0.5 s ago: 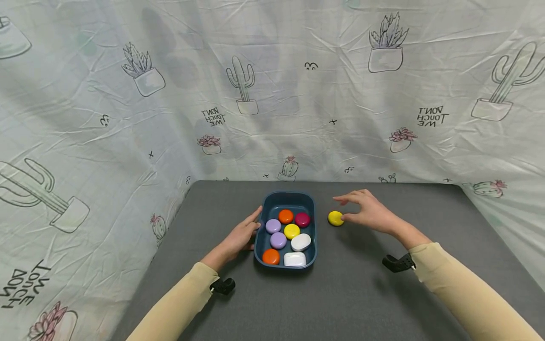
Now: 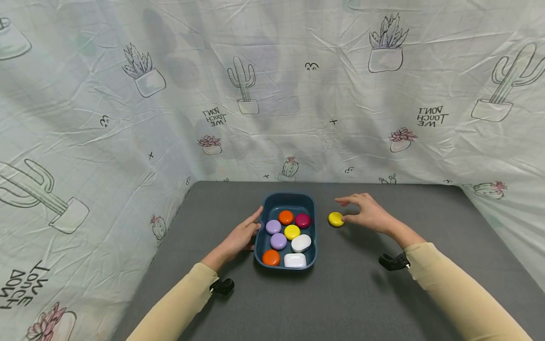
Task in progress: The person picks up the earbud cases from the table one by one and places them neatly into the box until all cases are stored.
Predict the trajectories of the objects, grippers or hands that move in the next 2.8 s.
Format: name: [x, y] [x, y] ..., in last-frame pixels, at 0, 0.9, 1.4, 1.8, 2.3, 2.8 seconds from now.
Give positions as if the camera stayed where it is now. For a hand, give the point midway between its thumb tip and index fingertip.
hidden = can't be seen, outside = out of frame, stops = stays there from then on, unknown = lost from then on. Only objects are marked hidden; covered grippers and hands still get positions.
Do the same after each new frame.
round yellow earbud case: [336, 219] [336, 219] [336, 219] [336, 219] [334, 217] [325, 206]
right hand: [338, 211] [335, 217] [334, 219] [334, 220] [333, 219] [323, 208]

